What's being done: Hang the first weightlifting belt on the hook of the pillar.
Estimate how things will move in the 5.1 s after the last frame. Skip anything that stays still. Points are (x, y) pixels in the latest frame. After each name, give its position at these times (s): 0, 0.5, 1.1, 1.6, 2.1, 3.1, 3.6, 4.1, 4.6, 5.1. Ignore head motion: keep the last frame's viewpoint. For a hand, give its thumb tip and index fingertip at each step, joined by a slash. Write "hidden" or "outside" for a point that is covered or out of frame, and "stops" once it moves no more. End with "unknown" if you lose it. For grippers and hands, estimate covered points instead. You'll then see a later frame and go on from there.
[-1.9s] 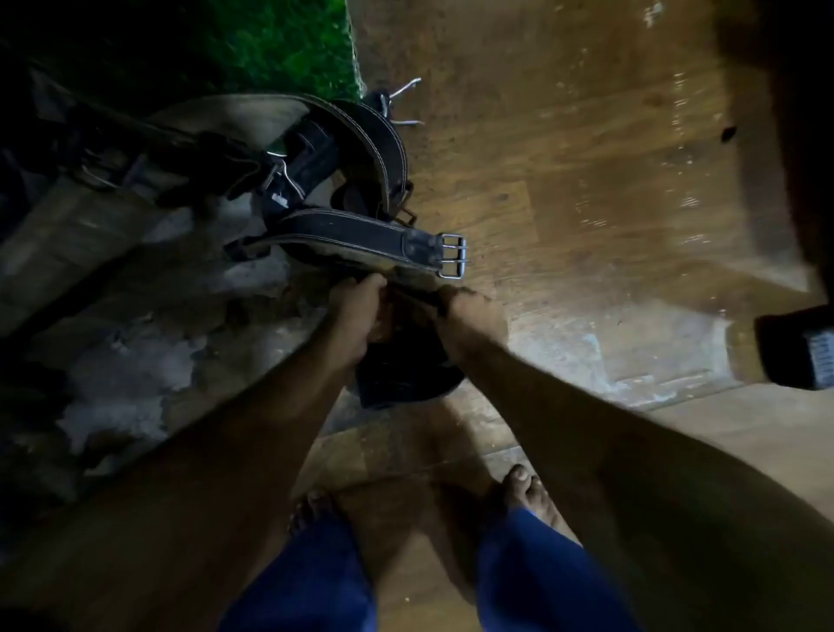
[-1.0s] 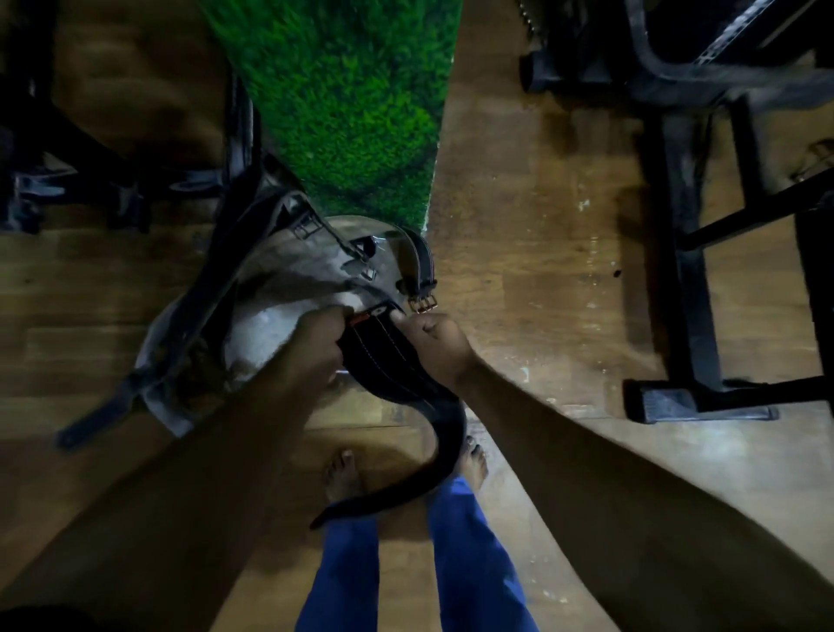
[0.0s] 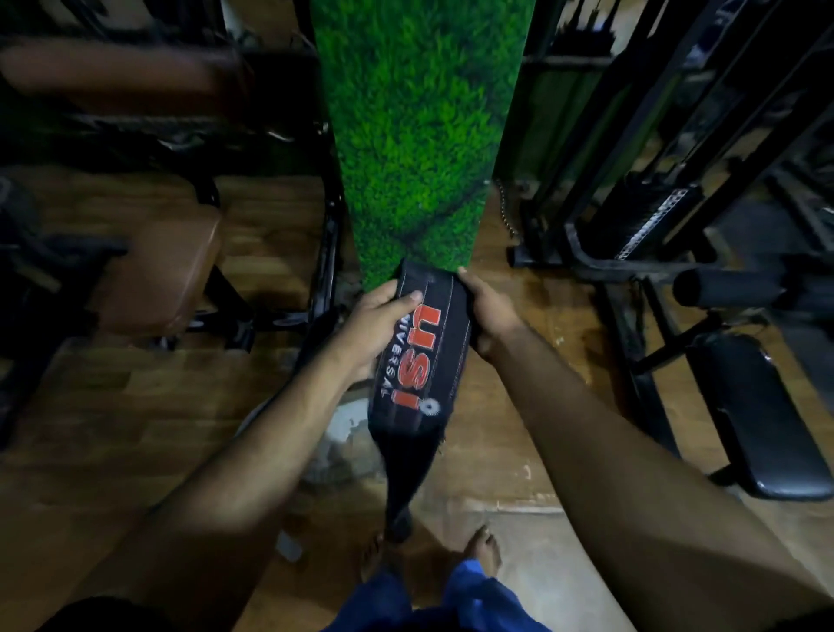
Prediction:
wide black USI weightlifting belt: (417, 365) (436, 291) (467, 234) (467, 170) outside outside outside (484, 15) (408, 58) (394, 51)
left hand: (421, 303)/(430, 297) (422, 196)/(424, 191) (460, 74)/(471, 88) outside outside outside (438, 34)/(442, 41) outside outside outside
right hand: (447, 265)/(436, 290) (482, 175)/(445, 222) (511, 60)/(473, 111) outside outside outside outside outside (458, 35)/(442, 120) outside/(424, 3)

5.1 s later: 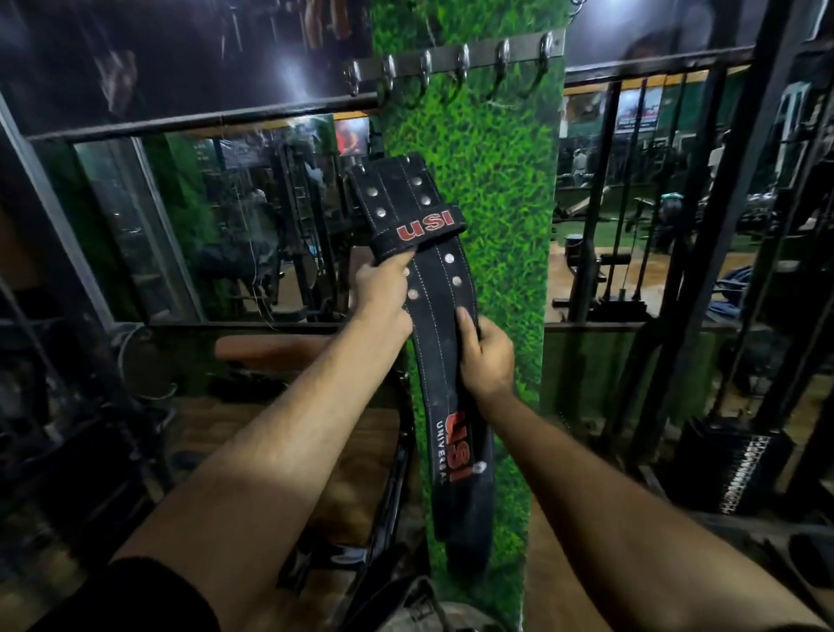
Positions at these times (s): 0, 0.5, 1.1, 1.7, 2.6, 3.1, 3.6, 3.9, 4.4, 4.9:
wide black USI weightlifting belt: (446, 371) (453, 397) (480, 401) (494, 365) (537, 276) (539, 283) (534, 295) (521, 306) (511, 343) (513, 398)
left hand: (417, 245)/(410, 251) (424, 257)/(420, 256) (469, 254)/(472, 252) (446, 181)/(461, 204) (519, 62)/(526, 74) (523, 116)/(530, 129) (535, 218)/(537, 223) (520, 274)/(521, 274) (509, 375)/(511, 374) (505, 444)/(495, 449)
right hand: (462, 310)/(463, 348) (501, 284)/(472, 314) (496, 246)/(501, 261) (512, 186)/(501, 208) (579, 56)/(570, 89) (574, 117)/(560, 145) (554, 216)/(549, 217) (534, 291)/(531, 291) (520, 370)/(522, 374) (517, 447)/(529, 458)

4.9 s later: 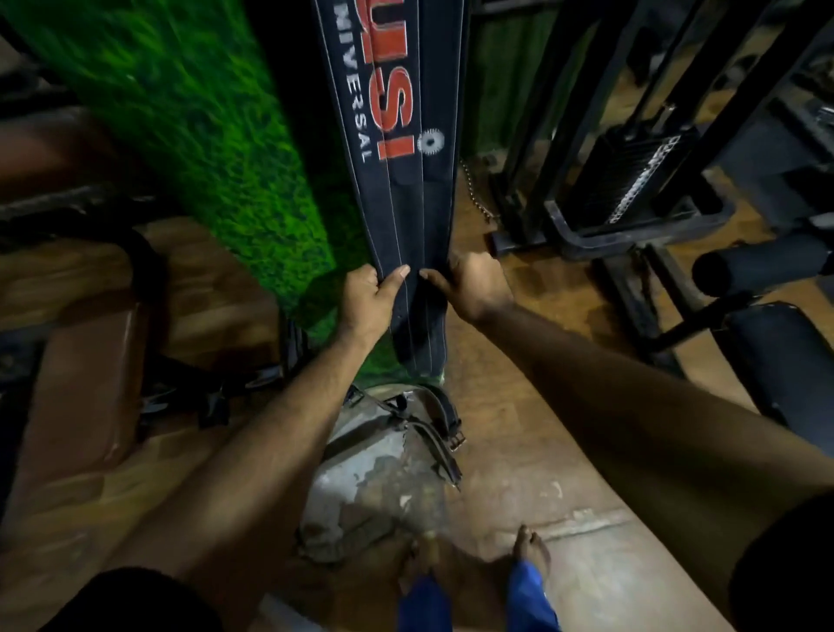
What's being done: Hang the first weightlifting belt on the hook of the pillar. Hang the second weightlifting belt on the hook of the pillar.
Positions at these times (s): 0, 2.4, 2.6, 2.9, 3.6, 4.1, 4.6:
black Tenstar weightlifting belt: hidden hidden (390, 457) (385, 443) (349, 488) (347, 547) (413, 595)

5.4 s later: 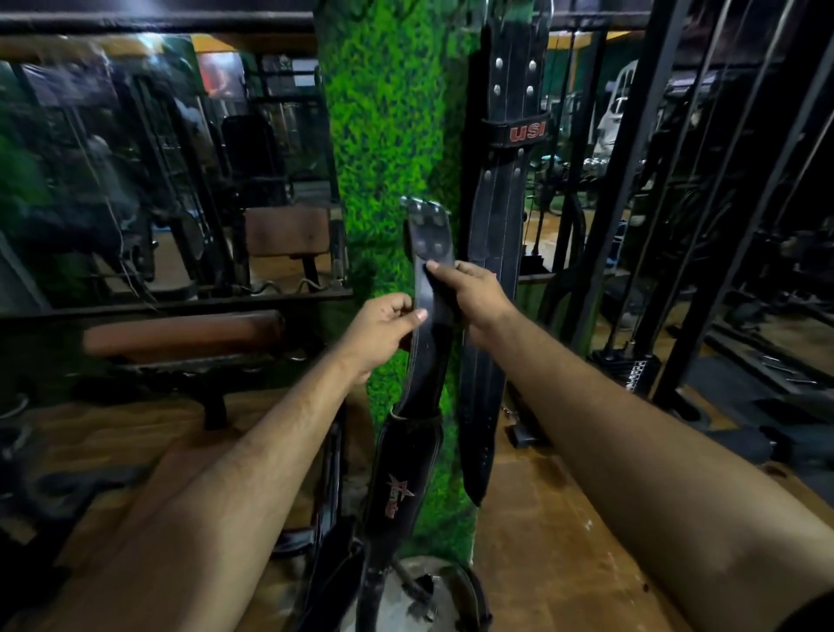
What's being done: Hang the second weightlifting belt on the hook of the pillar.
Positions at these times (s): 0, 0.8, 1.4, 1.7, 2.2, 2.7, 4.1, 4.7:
black Tenstar weightlifting belt: (408, 437) (496, 341) (472, 335) (451, 317) (441, 308) (454, 335) (399, 324) (365, 355)
left hand: (422, 313)/(419, 322) (460, 207)/(451, 226) (456, 308)/(453, 321) (445, 172)/(446, 190) (432, 288)/(413, 308) (430, 179)/(438, 174) (346, 132)/(357, 129) (342, 173)/(345, 175)
right hand: (423, 274)/(427, 279) (461, 154)/(451, 151) (476, 129)/(465, 125) (460, 108)/(448, 112) (457, 100)/(447, 98) (444, 113)/(420, 129) (387, 309)/(389, 317) (369, 282)/(356, 254)

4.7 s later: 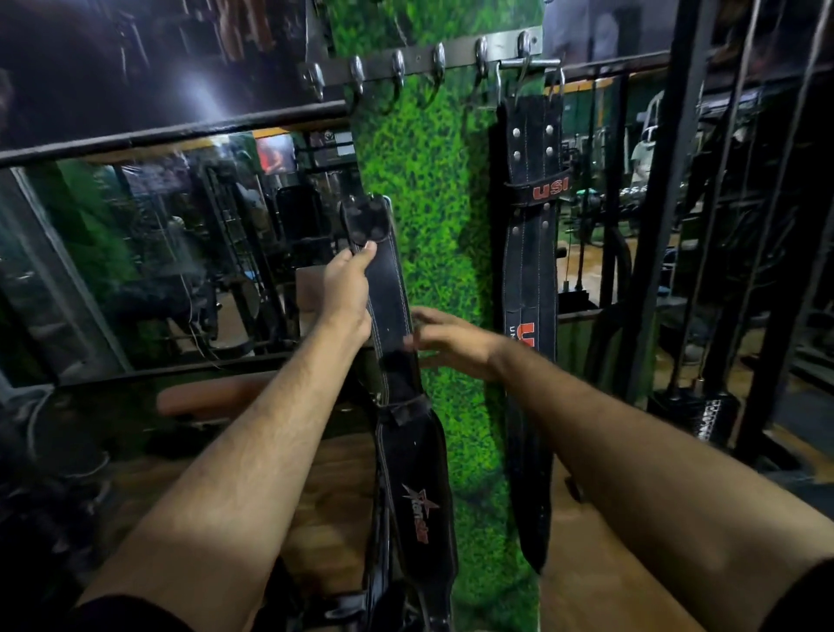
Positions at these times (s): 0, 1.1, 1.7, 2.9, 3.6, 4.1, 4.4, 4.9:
black Tenstar weightlifting belt: (405, 417) (507, 387) (490, 345) (461, 327) (472, 350) (462, 383) (465, 415) (470, 450)
left hand: (376, 247)/(379, 248) (445, 175)/(455, 184) (447, 135)/(446, 127) (449, 243)/(450, 255) (468, 352)/(469, 349) (467, 442)/(469, 440) (467, 483)/(460, 501) (461, 546)/(457, 561)
right hand: (405, 347)/(392, 319) (467, 188)/(483, 175) (468, 138)/(474, 130) (458, 245)/(467, 269) (481, 355)/(480, 351) (471, 444)/(473, 441) (472, 481)/(491, 495) (484, 550)/(492, 548)

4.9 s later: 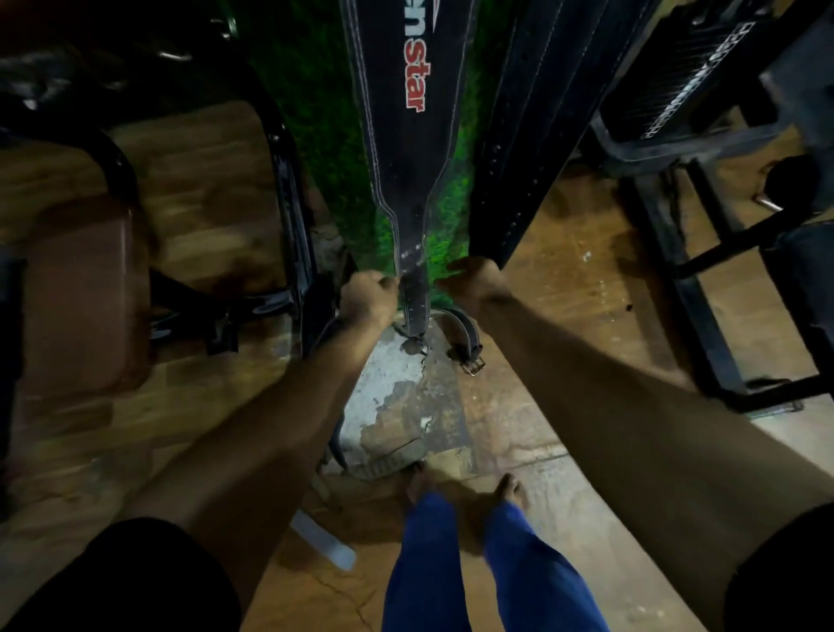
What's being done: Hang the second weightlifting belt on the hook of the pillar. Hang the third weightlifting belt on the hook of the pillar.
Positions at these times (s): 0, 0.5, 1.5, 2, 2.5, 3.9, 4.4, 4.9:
black Tenstar weightlifting belt: (410, 130) (423, 180) stops
black weightlifting belt with white lining: (323, 541) (323, 541) (268, 553) (257, 555) (222, 598) outside outside outside
left hand: (397, 278)/(392, 295) (407, 393)/(416, 398) unknown
right hand: (430, 281)/(440, 273) (429, 386)/(427, 391) (313, 526)/(321, 525) (295, 517)/(299, 517) (288, 531)/(295, 539) (253, 476)/(258, 474) (236, 476)/(234, 504) (246, 391)/(255, 424)

